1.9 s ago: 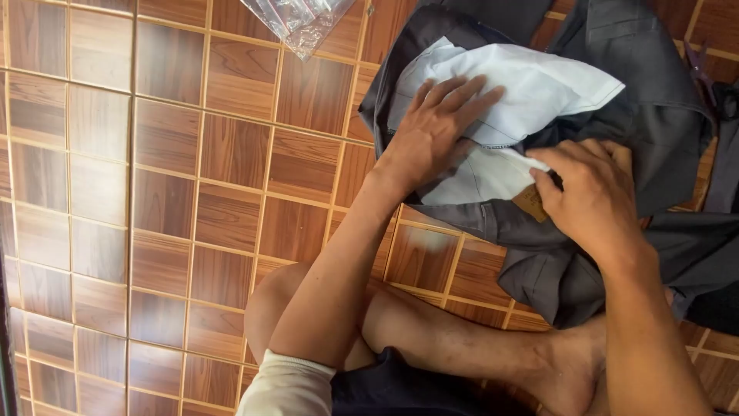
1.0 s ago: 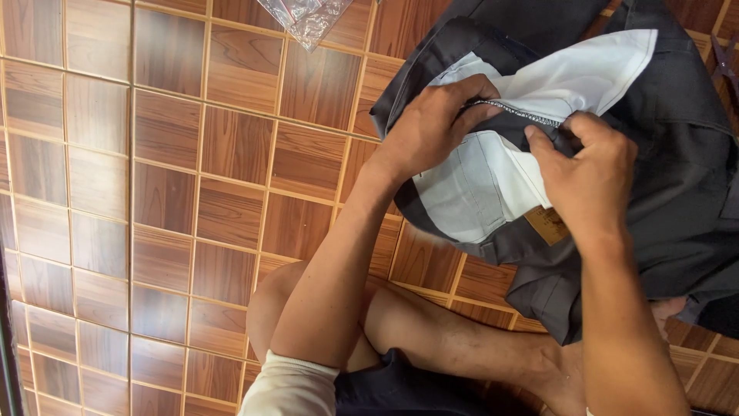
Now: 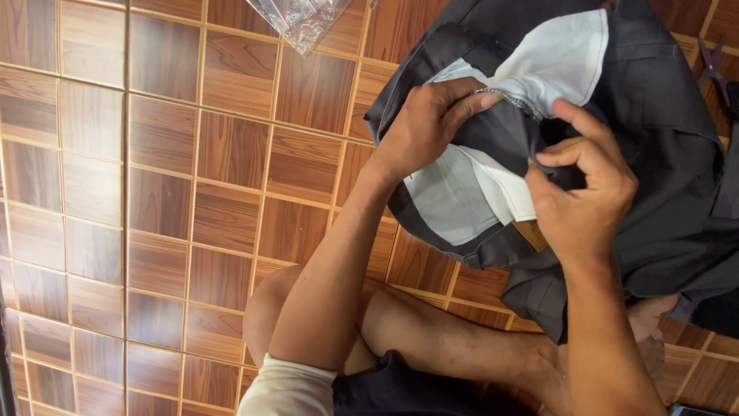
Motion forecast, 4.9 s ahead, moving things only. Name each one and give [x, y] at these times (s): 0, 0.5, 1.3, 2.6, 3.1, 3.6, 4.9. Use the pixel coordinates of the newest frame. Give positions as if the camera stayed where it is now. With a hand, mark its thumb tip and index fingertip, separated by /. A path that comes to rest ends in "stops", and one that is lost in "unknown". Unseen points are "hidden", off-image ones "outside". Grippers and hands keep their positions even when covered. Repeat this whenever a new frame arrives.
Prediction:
dark gray trousers with white pocket linings: [554, 156] [550, 158] [548, 158] [549, 162] [541, 158] [535, 155] [536, 155]
left hand: [493, 97]/[468, 121] [489, 100]/[477, 123] [483, 124]/[479, 124] [450, 132]/[452, 126] [459, 109]/[457, 126] [461, 113]/[459, 124] [451, 106]/[448, 124]
right hand: [539, 157]/[546, 167] [521, 132]/[540, 101] [578, 138]/[568, 103] [554, 136]/[555, 134] [487, 138]/[497, 110] [510, 127]/[512, 116] [513, 100]/[502, 104]

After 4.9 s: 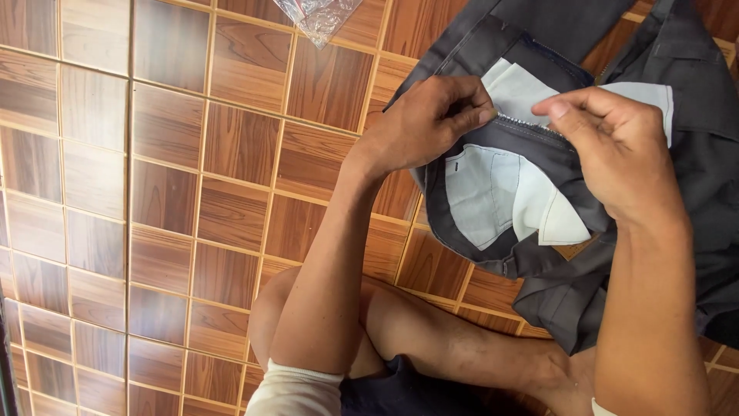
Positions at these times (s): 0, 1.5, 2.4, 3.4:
dark gray trousers with white pocket linings: [575, 168] [601, 173] [596, 184] [591, 181]
black-handled scissors: hidden outside [703, 168] [597, 151]
left hand: [486, 112]/[481, 130] [483, 112]/[484, 127] [500, 121]/[498, 133] [493, 131]/[492, 139]
right hand: [552, 107]/[537, 110] outside [664, 213]/[725, 170] [590, 196]/[653, 162]

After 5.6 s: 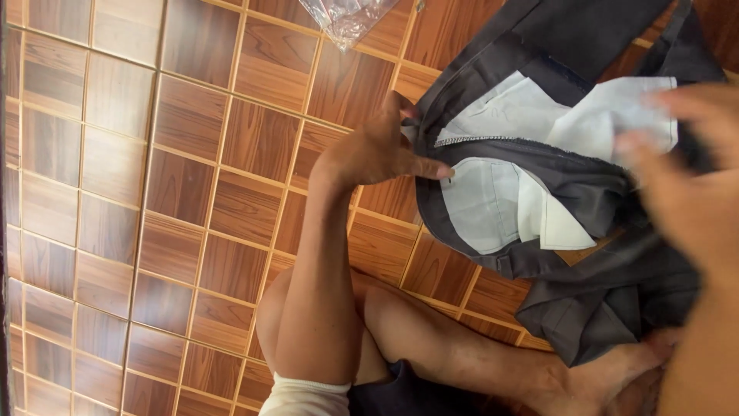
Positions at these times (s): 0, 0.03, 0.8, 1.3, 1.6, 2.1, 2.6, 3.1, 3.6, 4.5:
dark gray trousers with white pocket linings: [566, 173] [564, 173] [579, 155] [585, 155] [588, 170] [613, 189] [619, 225] [606, 210] [625, 214] [621, 212]
left hand: [448, 177]/[414, 123] [451, 176]/[419, 121] [510, 102]/[490, 58] [521, 120]/[523, 66] [516, 138]/[509, 57] [481, 62]/[495, 65] [471, 175]/[473, 156] [511, 177]/[492, 147] [515, 205]/[508, 121] [480, 152]/[470, 135]
right hand: [626, 131]/[649, 103] [588, 140]/[610, 107] [575, 95]/[565, 84] [585, 108]/[602, 89] [601, 219]/[619, 199] [531, 313]/[550, 287] [585, 291]/[592, 300] [576, 201]/[570, 191] [597, 209]/[627, 152] [605, 233]/[607, 207]

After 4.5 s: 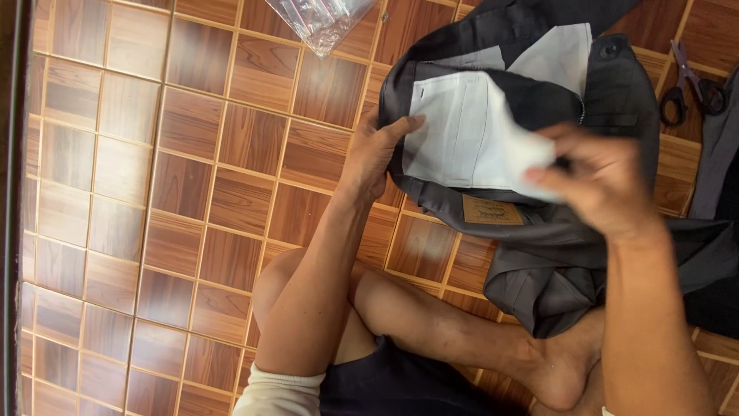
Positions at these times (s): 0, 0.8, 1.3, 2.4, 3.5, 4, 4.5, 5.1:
dark gray trousers with white pocket linings: [537, 156] [530, 156] [528, 149] [530, 131] [513, 121] [519, 120] [516, 118] [521, 107]
left hand: [421, 119]/[416, 109] [405, 120]/[391, 108] [461, 194]/[451, 100] [461, 157]/[462, 69] [421, 112]/[398, 98] [426, 66]/[428, 67] [413, 48]/[436, 64] [458, 74]/[479, 60]
right hand: [529, 177]/[527, 154] [534, 128]/[570, 134] [492, 165]/[503, 102] [485, 173]/[517, 85] [465, 149]/[467, 87] [461, 134]/[464, 82] [443, 115]/[449, 70] [490, 85]/[501, 63]

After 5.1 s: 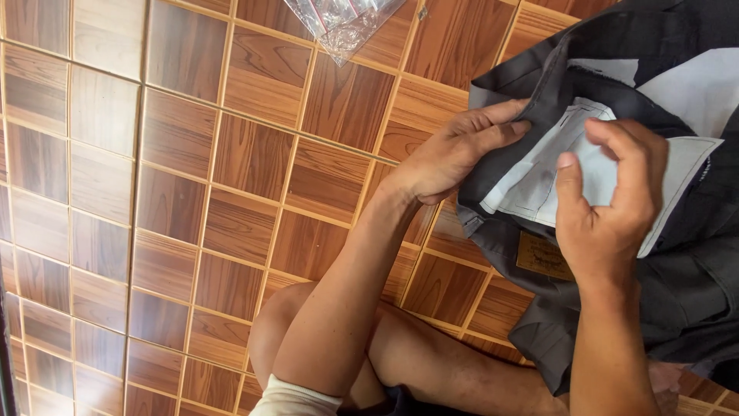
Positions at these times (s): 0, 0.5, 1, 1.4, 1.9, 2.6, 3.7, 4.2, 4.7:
dark gray trousers with white pocket linings: [612, 191] [603, 190] [604, 195] [603, 197] [607, 198] [601, 198] [620, 204] stops
left hand: [526, 130]/[558, 112] [535, 140]/[566, 117] [533, 140]/[561, 117] [522, 125]/[549, 110] [532, 129]/[551, 110] [530, 127]/[550, 110] [525, 110]/[531, 94] [528, 105]/[526, 104] [528, 130]/[538, 103]
right hand: [571, 151]/[593, 127] [554, 115]/[552, 109] [575, 111]/[576, 119] [548, 115]/[551, 104] [557, 105]/[558, 111] [563, 119]/[567, 112] unknown

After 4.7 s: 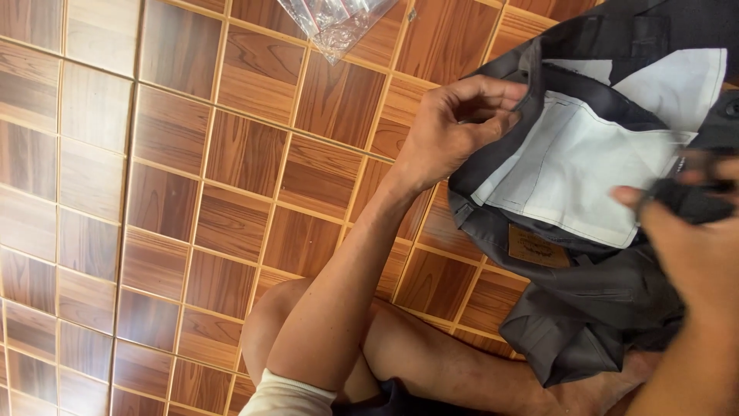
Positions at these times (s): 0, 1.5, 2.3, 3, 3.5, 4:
dark gray trousers with white pocket linings: [600, 191] [594, 191] [597, 193] [597, 193] [599, 187] [613, 177]
black-handled scissors: [676, 191] [562, 157] [545, 156] [598, 149] hidden hidden
left hand: [514, 121]/[523, 95] [516, 126]/[520, 95] [516, 130]/[523, 99] [503, 132]/[521, 93] [490, 110]/[479, 108] [495, 106]/[488, 101]
right hand: [622, 189]/[687, 178] [525, 183]/[586, 173] [519, 181]/[571, 180] [566, 168]/[595, 177] unknown

